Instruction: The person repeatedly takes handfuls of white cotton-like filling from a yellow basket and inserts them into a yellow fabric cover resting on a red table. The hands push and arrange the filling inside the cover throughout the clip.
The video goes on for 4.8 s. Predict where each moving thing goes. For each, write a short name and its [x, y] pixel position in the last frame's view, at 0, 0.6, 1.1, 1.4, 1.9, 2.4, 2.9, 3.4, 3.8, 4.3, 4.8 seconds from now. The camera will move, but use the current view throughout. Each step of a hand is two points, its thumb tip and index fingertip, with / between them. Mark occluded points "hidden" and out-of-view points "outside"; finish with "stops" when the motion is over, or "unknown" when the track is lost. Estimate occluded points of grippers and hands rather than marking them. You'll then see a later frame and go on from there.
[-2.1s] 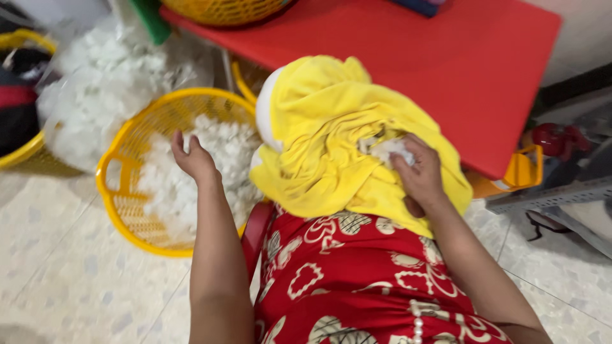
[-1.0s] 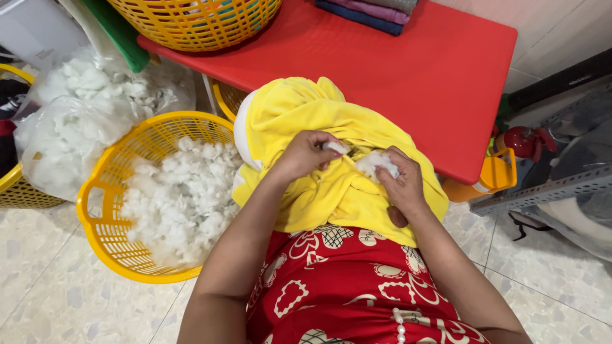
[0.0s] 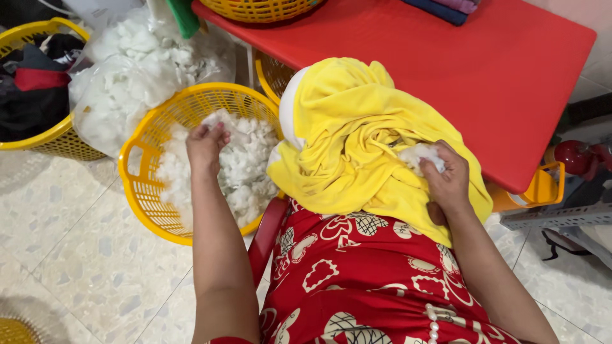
yellow plush fabric cover: [368, 145] [373, 140] [378, 145] [383, 144] [379, 146] [375, 146] [375, 149] [375, 145] [373, 145] [376, 148] [374, 150]
handful of white cotton filling: [421, 158] [417, 159] [409, 155] [412, 150] [409, 159] [410, 158] [415, 161] [424, 160] [428, 160] [420, 164] [418, 161]
left hand: [223, 126]/[215, 121] [384, 148]/[389, 124] [373, 132]/[372, 127] [381, 141]/[379, 136] [360, 130]/[360, 123] [401, 162]/[400, 147] [251, 103]/[245, 102] [216, 114]/[182, 112] [396, 182]/[394, 117] [421, 187]/[429, 137] [387, 146]/[393, 140]
right hand: [422, 161]/[420, 156] [411, 165]/[414, 149] [406, 164]/[415, 155] [408, 166]/[424, 138] [404, 163]/[405, 156] [402, 172]/[415, 134] [403, 165]/[407, 142] [411, 163]/[417, 138] [418, 165]/[436, 132] [423, 173]/[443, 132] [419, 173]/[433, 136]

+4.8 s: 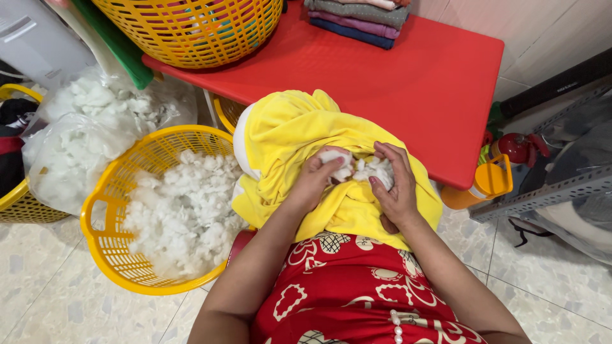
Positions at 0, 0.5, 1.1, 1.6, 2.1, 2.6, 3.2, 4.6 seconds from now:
handful of white cotton filling: [371, 170] [374, 171] [378, 166] [372, 168] [370, 160] [356, 163] [354, 165] [356, 168]
left hand: [342, 160]/[347, 154] [317, 144]/[326, 146] [171, 159]/[176, 158] [334, 163]/[334, 145] [360, 166]/[358, 159] [345, 162]/[344, 155] [351, 168]/[352, 156] [361, 171]/[360, 160]
right hand: [372, 181]/[377, 146] [369, 177]/[372, 149] [371, 172]/[372, 147] [379, 173]/[381, 140] [379, 170]/[379, 141] [358, 176]/[361, 156] [357, 176]/[359, 167] [356, 177]/[361, 166]

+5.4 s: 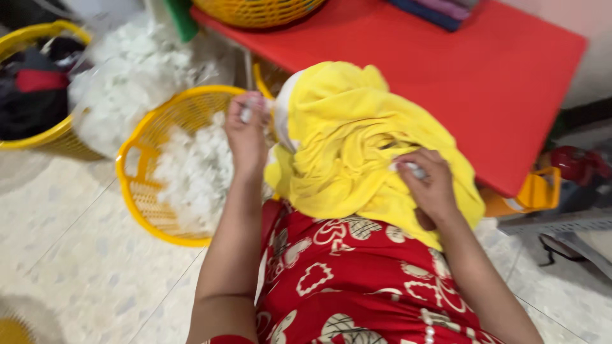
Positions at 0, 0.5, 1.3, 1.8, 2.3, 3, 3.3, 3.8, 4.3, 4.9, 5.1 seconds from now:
handful of white cotton filling: [411, 169] [419, 169] [414, 165] [402, 156] [395, 159] [393, 164] [404, 162] [407, 158] [405, 156] [396, 150] [403, 158]
left hand: [261, 107]/[258, 105] [193, 149]/[195, 150] [405, 179]/[403, 145] [380, 159]/[383, 148] [382, 166]/[383, 154] [367, 152]/[369, 146] [353, 141]/[349, 124] [349, 123]/[351, 106] [406, 159]/[403, 143] [390, 147]/[392, 147] [368, 127]/[370, 124]
right hand: [400, 169]/[399, 163] [405, 168]/[405, 161] [410, 181]/[429, 141] [410, 177]/[428, 140] [386, 182]/[399, 149] [392, 173]/[392, 161] [391, 177]/[404, 140] [390, 175]/[417, 128] [391, 178]/[427, 128] [404, 167]/[405, 145] [405, 169]/[399, 149]

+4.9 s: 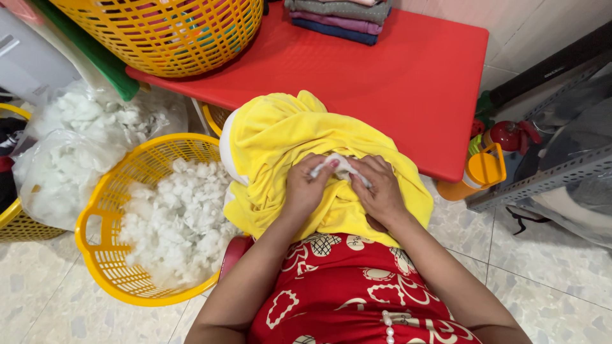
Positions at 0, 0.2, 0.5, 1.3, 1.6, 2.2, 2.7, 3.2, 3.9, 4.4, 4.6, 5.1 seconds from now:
handful of white cotton filling: [340, 166] [348, 172] [353, 174] [353, 173] [361, 178] [361, 172] [355, 171] [377, 161] [388, 166] [376, 164] [365, 169] [364, 174]
left hand: [334, 165]/[337, 164] [308, 151]/[311, 148] [186, 152]/[192, 154] [289, 157]/[289, 140] [360, 181]/[359, 166] [358, 187]/[358, 161] [351, 178]/[348, 168] [340, 163]/[339, 157] [366, 168]/[364, 165] [341, 150]/[343, 152] [357, 156]/[357, 158] [350, 155]/[352, 164]
right hand: [351, 179]/[346, 160] [353, 181]/[342, 165] [356, 180]/[346, 164] [360, 192]/[372, 140] [358, 193]/[369, 144] [369, 178]/[372, 148] [363, 175]/[361, 163] [377, 168]/[371, 156] [394, 163]/[384, 156] [374, 171]/[370, 155] [363, 176]/[367, 147] [359, 176]/[359, 167]

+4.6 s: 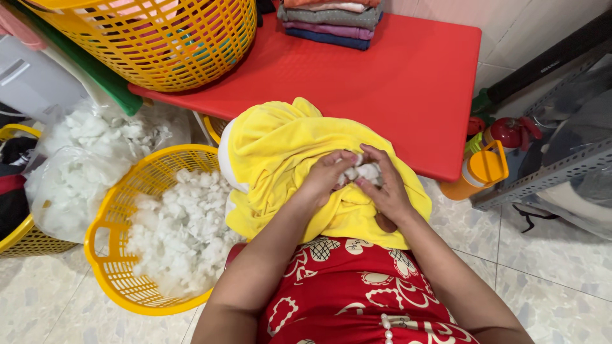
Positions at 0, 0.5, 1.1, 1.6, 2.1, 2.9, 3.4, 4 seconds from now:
handful of white cotton filling: [361, 172] [362, 177] [372, 168] [371, 176] [382, 171] [351, 171] [382, 172] [378, 173]
left hand: [354, 159]/[354, 162] [348, 158]/[350, 167] [324, 150]/[329, 155] [358, 170]/[357, 171] [334, 158]/[337, 160] [331, 154]/[337, 160] [163, 173]/[169, 173] [175, 181]/[167, 172]
right hand: [359, 179]/[362, 150] [356, 179]/[356, 170] [368, 169]/[369, 164] [360, 180]/[366, 169] [366, 170]/[373, 166] [361, 179]/[352, 151] [368, 174]/[358, 161] [366, 176]/[361, 153]

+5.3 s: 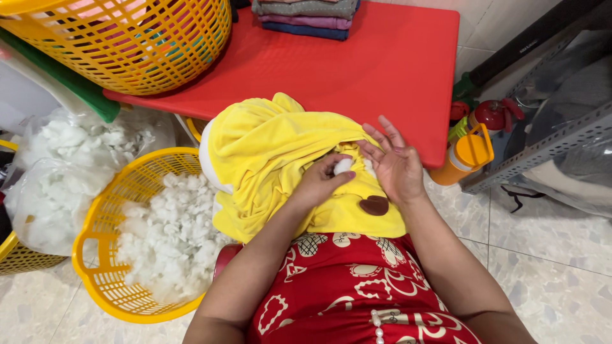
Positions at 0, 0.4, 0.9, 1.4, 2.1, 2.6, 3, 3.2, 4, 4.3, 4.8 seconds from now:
yellow plush fabric cover: [298, 167] [298, 167] [301, 168] [295, 174] [296, 179] [296, 176] [288, 177] [289, 173] [295, 169] [305, 178] [302, 174]
handful of white cotton filling: [344, 166] [357, 162] [332, 164] [317, 170] hidden hidden hidden hidden [312, 139] [337, 145] [325, 148]
left hand: [354, 174]/[352, 159] [347, 163]/[348, 156] [334, 152]/[339, 147] [318, 152]/[324, 157] [160, 200]/[157, 200] [319, 171]/[310, 156] [307, 166]/[303, 137] [296, 154]/[299, 130] [308, 145]/[305, 127] [323, 157]/[330, 145] [324, 156]/[321, 138]
right hand: [397, 147]/[379, 120] [379, 165]/[369, 140] [379, 160]/[374, 152] [353, 169]/[348, 155] [343, 183]/[341, 164] [336, 175]/[333, 157] [323, 166]/[316, 145] [315, 160]/[311, 136] [319, 146]/[318, 135] [349, 140]/[341, 134] [326, 154]/[327, 132]

